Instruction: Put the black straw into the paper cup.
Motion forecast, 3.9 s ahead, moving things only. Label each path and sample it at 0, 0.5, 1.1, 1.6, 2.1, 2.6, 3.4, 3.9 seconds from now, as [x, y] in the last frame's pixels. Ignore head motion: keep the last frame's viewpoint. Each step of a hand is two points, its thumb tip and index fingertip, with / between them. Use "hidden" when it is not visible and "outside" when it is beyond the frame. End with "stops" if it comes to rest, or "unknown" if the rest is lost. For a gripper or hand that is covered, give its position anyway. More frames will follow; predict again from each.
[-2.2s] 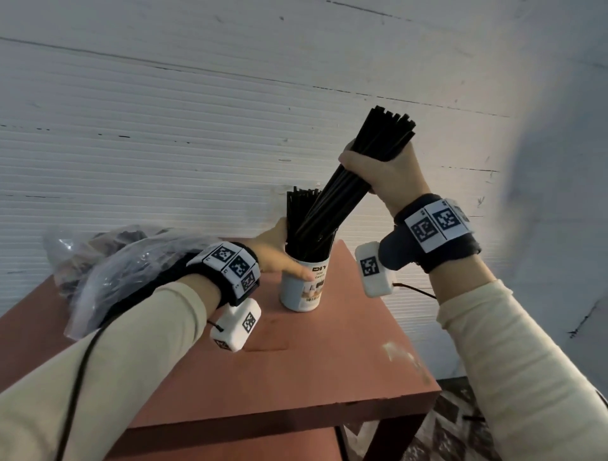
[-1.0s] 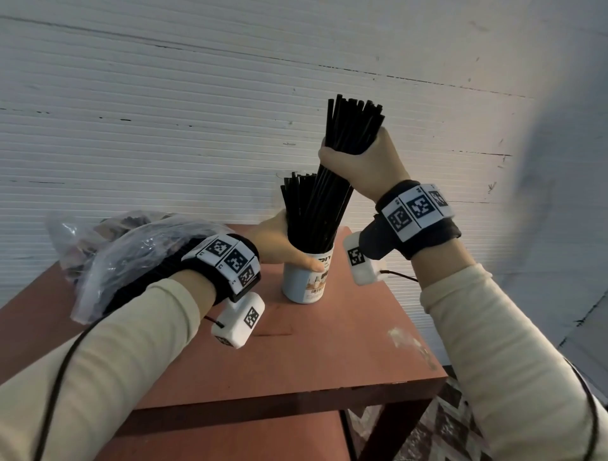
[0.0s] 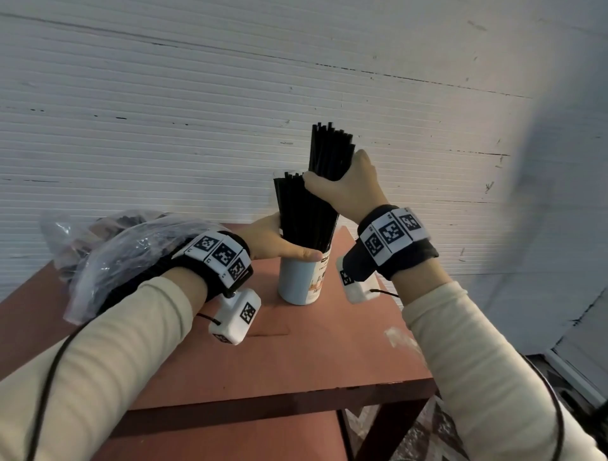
bundle of black straws: [323, 195] [313, 197] [308, 202] [302, 213] [304, 216] [296, 216] stops
left hand: [325, 257]/[311, 223] [321, 262]/[305, 217] [318, 262]/[307, 219] [318, 261]/[309, 229] [318, 262]/[310, 227] [305, 261]/[295, 235] [303, 261]/[292, 232] [302, 259]/[293, 229]
right hand: [302, 171]/[325, 177] [304, 162]/[344, 112] [317, 186]/[337, 137] [315, 203]/[315, 175] [314, 175]/[307, 162] [311, 164]/[307, 138] [315, 158]/[304, 140] [317, 155]/[314, 149]

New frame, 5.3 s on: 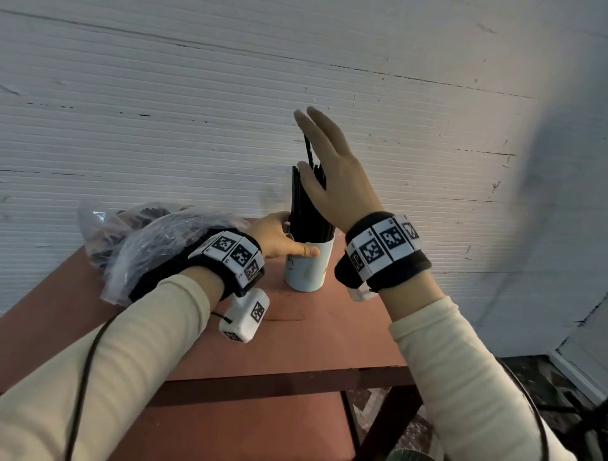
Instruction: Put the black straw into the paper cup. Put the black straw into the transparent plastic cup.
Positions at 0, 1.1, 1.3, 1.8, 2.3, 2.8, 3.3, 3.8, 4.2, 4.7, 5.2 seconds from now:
white paper cup: [308, 266] [308, 267] [308, 265] [303, 265] [269, 238] [263, 216] stops
bundle of black straws: [308, 209] [308, 209] [308, 209] [311, 207] [277, 186] [267, 170] stops
transparent plastic cup: hidden hidden hidden hidden hidden [299, 186] [293, 201] [296, 207] [304, 231] [294, 256] [289, 250]
clear plastic bag of black straws: [152, 247] [152, 247] [152, 247] [175, 265] [183, 248] [190, 230] [196, 231] [197, 232] [187, 246] [168, 278] [155, 284]
left hand: [318, 250]/[304, 221] [328, 252]/[301, 224] [296, 229]/[281, 189] [177, 229]/[201, 216] [175, 205]/[204, 193] [187, 197]/[210, 185] [190, 199]/[213, 189] [189, 201]/[212, 190] [185, 211]/[210, 196] [176, 239]/[200, 232] [154, 248]/[188, 229]
right hand: [305, 161]/[301, 111] [307, 192]/[326, 146] [317, 215]/[364, 169] [294, 245]/[312, 227] [260, 216]/[280, 208] [254, 198]/[276, 190] [296, 180]/[306, 168] [307, 180]/[307, 181] [316, 197]/[315, 198] [306, 224]/[312, 221] [290, 223]/[332, 194]

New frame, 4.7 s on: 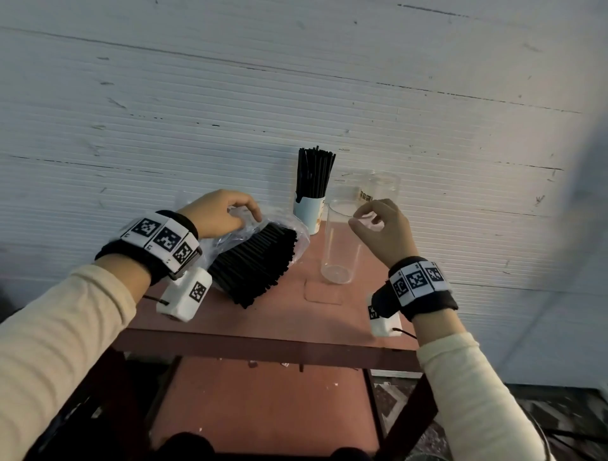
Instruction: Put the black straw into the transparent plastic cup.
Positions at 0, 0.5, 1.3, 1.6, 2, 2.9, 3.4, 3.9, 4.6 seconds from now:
clear plastic bag of black straws: [249, 249] [239, 253] [218, 237] [213, 235] [212, 240] [241, 236] stops
bundle of black straws: hidden hidden hidden [235, 240] [244, 238] [318, 244] [352, 240] [343, 260] [357, 249]
left hand: [244, 225]/[264, 221] [227, 231]/[254, 218] [231, 211]/[248, 195] [225, 205]/[244, 192] [226, 214]/[245, 200] [306, 247]/[318, 237] [376, 240]/[362, 236] [367, 265]/[359, 251] [367, 278]/[365, 266]
right hand: [350, 220]/[355, 218] [336, 219]/[373, 197] [236, 240]/[241, 224] [243, 246]/[233, 240] [252, 252]/[244, 243] [325, 260]/[304, 235] [343, 176]/[336, 152] [325, 219]/[322, 202] [321, 252]/[329, 235]

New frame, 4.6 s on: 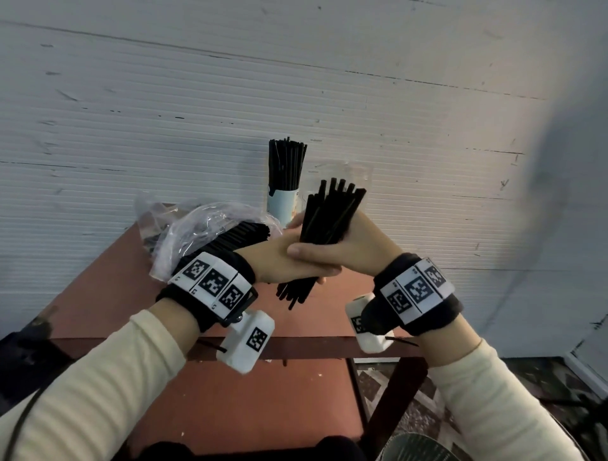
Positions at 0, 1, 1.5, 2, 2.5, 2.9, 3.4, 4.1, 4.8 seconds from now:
transparent plastic cup: hidden [320, 234] [317, 236] [304, 234] stops
clear plastic bag of black straws: [199, 234] [199, 234] [199, 234] [199, 234] [169, 250] [158, 238] [141, 239] [167, 275] [170, 240]
bundle of black straws: [320, 240] [329, 187] [310, 207] stops
bundle of black straws: hidden hidden hidden hidden hidden [207, 238] [211, 237] [254, 247] [273, 248]
left hand: [339, 268]/[336, 257] [330, 224]/[307, 191] [334, 228]/[316, 195] [239, 197]/[247, 182] [191, 237]/[219, 227] [177, 207]/[207, 187] [172, 211]/[200, 190] [234, 248]/[250, 210] [266, 256]/[265, 254]
right hand: [290, 245]/[298, 226] [311, 179]/[326, 185] [320, 156]/[328, 175] [256, 208]/[256, 207] [221, 252]/[221, 252] [197, 251]/[196, 229] [214, 249]/[192, 235] [263, 257]/[241, 240] [280, 261]/[282, 232]

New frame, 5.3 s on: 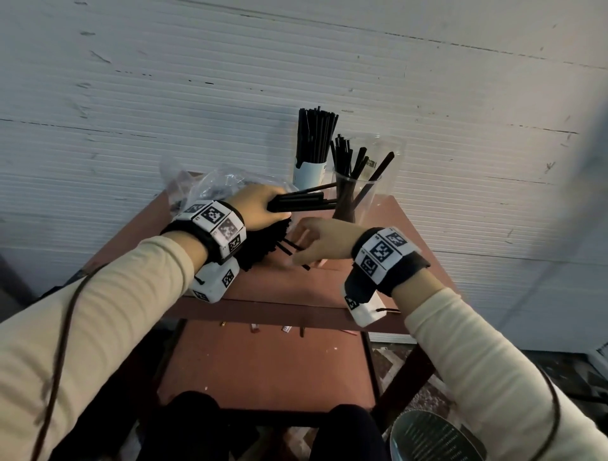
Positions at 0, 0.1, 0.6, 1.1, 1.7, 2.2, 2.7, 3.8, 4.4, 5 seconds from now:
bundle of black straws: [288, 202] [287, 204] [296, 189] [332, 190] [324, 205] [346, 195] [410, 113] [353, 174] [351, 181] [350, 169]
left hand: [290, 214]/[290, 211] [290, 214]/[290, 214] [305, 200]/[300, 199] [355, 198]/[349, 203] [348, 215]/[340, 228] [374, 224]/[360, 227] [371, 198]/[336, 141] [365, 197]/[349, 157] [371, 199]/[346, 162] [259, 171]/[271, 162]
right hand: [287, 260]/[293, 240] [293, 258]/[295, 247] [345, 179]/[323, 170] [312, 127]/[316, 88] [309, 170]/[309, 146] [325, 182]/[333, 184] [400, 84]/[408, 87] [351, 133]/[360, 124] [348, 136]/[343, 121] [276, 181]/[269, 180]

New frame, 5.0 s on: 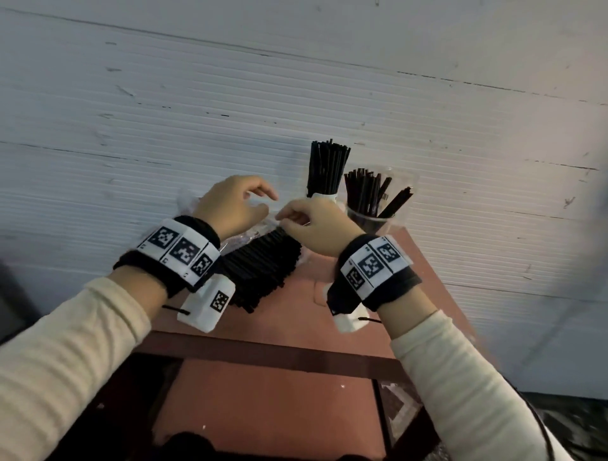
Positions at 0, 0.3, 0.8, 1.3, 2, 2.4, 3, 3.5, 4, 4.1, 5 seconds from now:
transparent plastic cup: [368, 225] [368, 225] [368, 225] [368, 225] [368, 225] [368, 225] [368, 225] [368, 225] [365, 244] stops
clear plastic bag of black straws: [249, 255] [232, 251] [222, 240] [228, 244] [228, 230] stops
bundle of black straws: hidden hidden [247, 250] [274, 247] [336, 224] [331, 249] [325, 241] [364, 226] [429, 141] [422, 142] [368, 209]
left hand: [270, 206]/[282, 197] [225, 232]/[254, 215] [221, 214]/[249, 193] [231, 225]/[248, 195] [363, 229]/[346, 237] [361, 245]/[357, 249] [357, 242]/[339, 268] [380, 263]/[369, 241] [386, 231]/[358, 188] [380, 231]/[365, 200] [380, 230]/[369, 199]
right hand: [287, 216]/[280, 215] [245, 260]/[250, 251] [249, 261]/[231, 250] [274, 260]/[250, 251] [356, 180]/[360, 138] [327, 207]/[319, 184] [325, 206]/[357, 154] [343, 215]/[348, 215] [421, 113]/[428, 116] [407, 119]/[417, 117] [363, 162]/[357, 166]

